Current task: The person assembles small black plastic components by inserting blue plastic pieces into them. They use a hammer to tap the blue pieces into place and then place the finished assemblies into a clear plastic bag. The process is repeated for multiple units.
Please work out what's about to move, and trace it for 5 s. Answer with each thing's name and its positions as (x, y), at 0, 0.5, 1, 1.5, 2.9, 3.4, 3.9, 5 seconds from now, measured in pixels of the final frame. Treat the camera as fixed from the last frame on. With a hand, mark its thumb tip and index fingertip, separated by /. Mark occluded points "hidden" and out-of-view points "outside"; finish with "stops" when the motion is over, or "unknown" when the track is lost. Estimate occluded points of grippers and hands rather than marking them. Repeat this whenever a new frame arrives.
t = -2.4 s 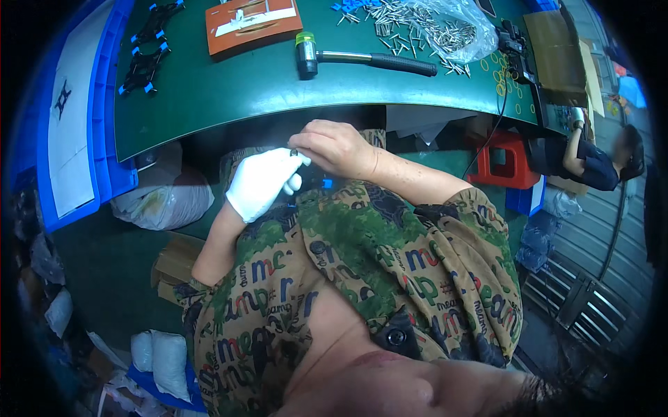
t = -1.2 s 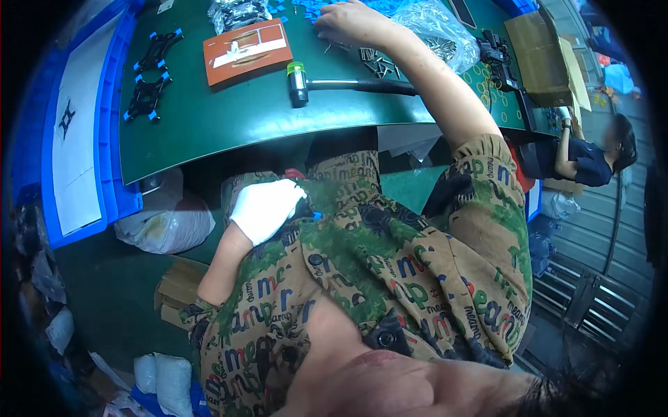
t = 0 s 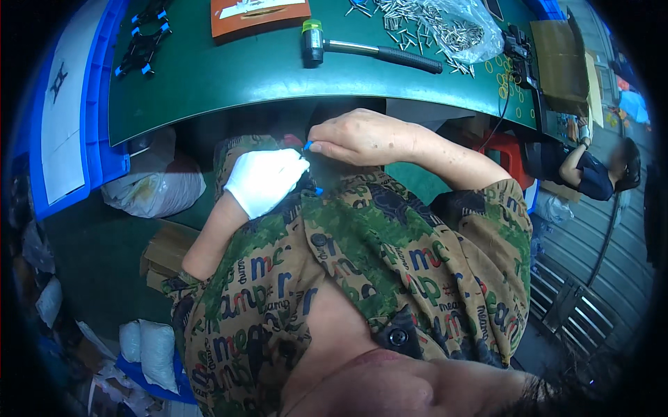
mallet with green tip and black handle: (361, 50) (361, 50) (361, 50) (361, 47) outside (378, 4) outside (352, 65)
black X-shaped bracket with blue clips: (306, 181) (307, 185) (310, 188) (193, 44) outside outside outside (155, 81)
small blue plastic clip: (307, 146) (307, 156) (307, 166) hidden hidden hidden hidden hidden
left hand: (300, 169)/(297, 170) (305, 174)/(295, 176) (307, 178)/(304, 179) (190, 56)/(200, 34) outside outside outside (148, 73)/(151, 52)
right hand: (316, 150)/(320, 145) (315, 161)/(323, 156) (309, 168)/(332, 172) (364, 52)/(371, 33) outside (369, 13)/(361, 2) outside (354, 71)/(354, 60)

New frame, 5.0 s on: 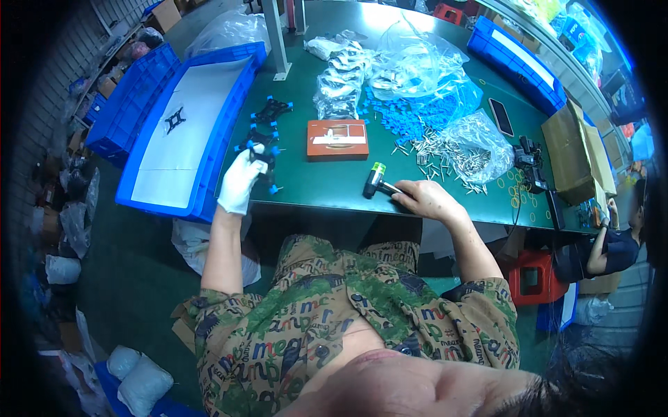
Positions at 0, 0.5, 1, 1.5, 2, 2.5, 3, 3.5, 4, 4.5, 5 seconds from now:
mallet with green tip and black handle: (395, 191) (398, 193) (396, 193) (406, 184) stops
black X-shaped bracket with blue clips: (263, 169) (270, 118) (281, 147) (298, 130) stops
black X-shaped bracket with blue clips: (259, 141) (269, 103) stops
clear plastic bag of black brackets: (336, 104) (336, 104) (336, 104) (336, 104) (338, 102) (333, 104) (304, 226) (315, 238) (317, 236) (343, 270) (313, 253)
yellow rubber band: hidden hidden hidden hidden hidden hidden (308, 223) (312, 234) (330, 234) (353, 233) hidden
left hand: (258, 161)/(261, 147) (268, 114)/(270, 105) (275, 137)/(268, 128) (276, 144)/(272, 134) (277, 166)/(275, 157) (323, 106)/(330, 85) (302, 206)/(317, 202) (321, 227)/(331, 221) (301, 219)/(316, 225) (345, 251)/(351, 250) (307, 256)/(313, 239)
right hand: (397, 197)/(398, 190) (398, 200)/(402, 195) (397, 201)/(402, 195) (370, 117)/(372, 106) (347, 88)/(348, 83) (335, 77)/(330, 64) (334, 236)/(328, 225) (327, 247)/(324, 236) (328, 281)/(341, 274) (349, 221)/(357, 223) (377, 234)/(367, 220)

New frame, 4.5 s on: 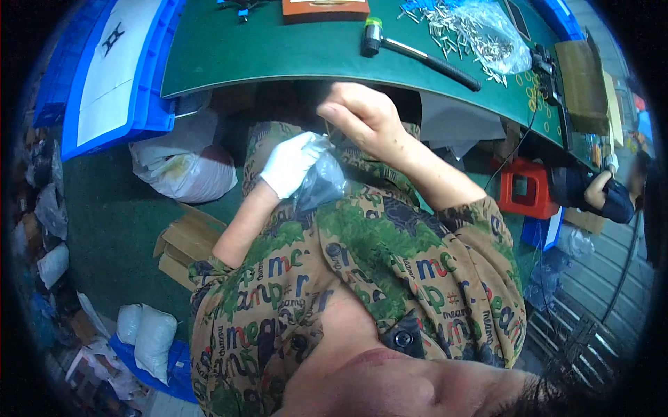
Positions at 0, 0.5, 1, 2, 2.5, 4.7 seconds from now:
clear plastic bag of black brackets: (319, 177) (276, 162) (292, 125) (250, 45) (253, 49) (260, 45)
left hand: (320, 148)/(328, 146) (269, 165)/(276, 139) (280, 129)/(296, 99) (241, 59)/(221, 39) (230, 61)/(224, 53) (266, 78)/(276, 58)
right hand: (321, 113)/(333, 114) (363, 127)/(348, 108) (342, 141)/(327, 116) (337, 83)/(333, 72) (301, 23)/(300, 9) outside

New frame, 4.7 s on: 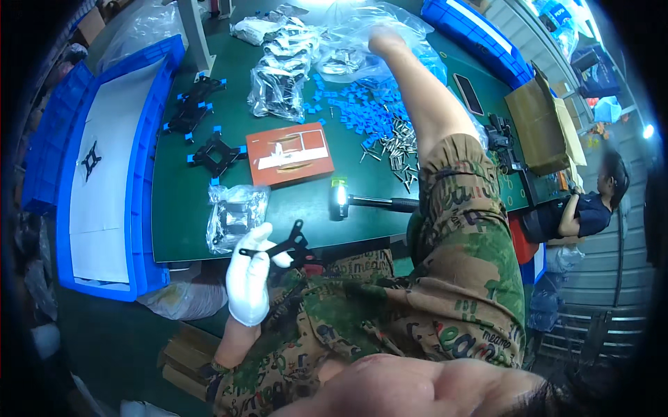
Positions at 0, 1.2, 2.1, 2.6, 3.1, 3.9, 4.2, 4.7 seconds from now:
black X-shaped bracket: (286, 249) (317, 261) (328, 275) (330, 293) (331, 299) (337, 301) stops
left hand: (261, 254)/(263, 227) (321, 259)/(323, 245) (327, 274)/(326, 266) (326, 290)/(331, 283) (326, 298)/(330, 292) (333, 293)/(339, 290) stops
right hand: (375, 40)/(372, 39) (371, 155)/(370, 147) (334, 270)/(334, 261) (336, 275)/(326, 270) (328, 282)/(323, 279) (418, 142)/(416, 133) (386, 115)/(387, 108) (379, 121)/(382, 110)

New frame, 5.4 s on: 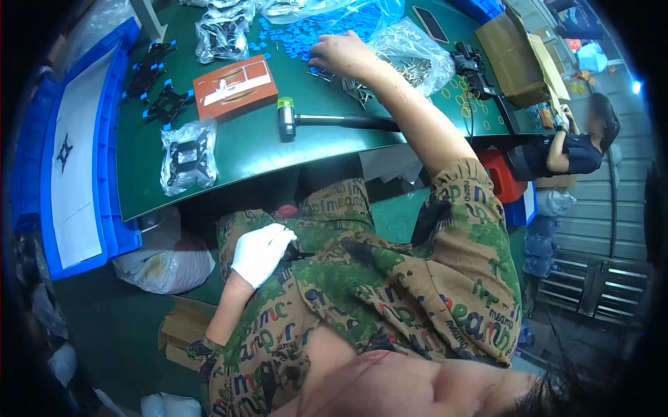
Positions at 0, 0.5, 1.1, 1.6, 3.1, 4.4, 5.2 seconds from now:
black X-shaped bracket: (291, 251) (294, 252) (298, 247) (298, 248) (298, 253) (299, 253) (304, 258)
small blue plastic clip: hidden hidden hidden (294, 225) (305, 176) (293, 231) (297, 238)
left hand: (287, 239)/(289, 239) (289, 243)/(291, 241) (292, 242)/(291, 242) (291, 242)/(291, 241) (294, 245)/(294, 243) (295, 246)/(294, 245) (298, 248)/(298, 249)
right hand: (312, 64)/(313, 56) (311, 62)/(319, 59) (296, 230)/(302, 222) (300, 228)/(304, 223) (310, 185)/(313, 183) (300, 234)/(309, 227) (302, 243)/(312, 237)

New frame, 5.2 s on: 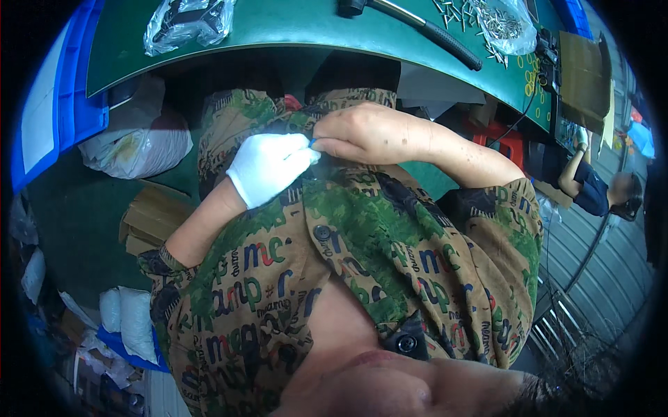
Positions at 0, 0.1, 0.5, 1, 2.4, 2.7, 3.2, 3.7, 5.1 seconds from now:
black X-shaped bracket: (312, 169) (313, 166) (283, 173) (298, 115) (294, 95) (302, 82) (300, 85) (290, 112) (302, 151)
left hand: (310, 155)/(307, 156) (310, 156)/(308, 156) (286, 165)/(286, 161) (313, 126)/(315, 115) (295, 86)/(304, 73) (303, 78)/(308, 63) (306, 82)/(307, 73) (290, 102)/(304, 104) (291, 152)/(306, 141)
right hand: (319, 151)/(332, 147) (319, 149)/(334, 157) (336, 120)/(339, 113) outside outside (323, 82)/(320, 68) (313, 81)/(312, 66) (305, 89)/(290, 72) outside

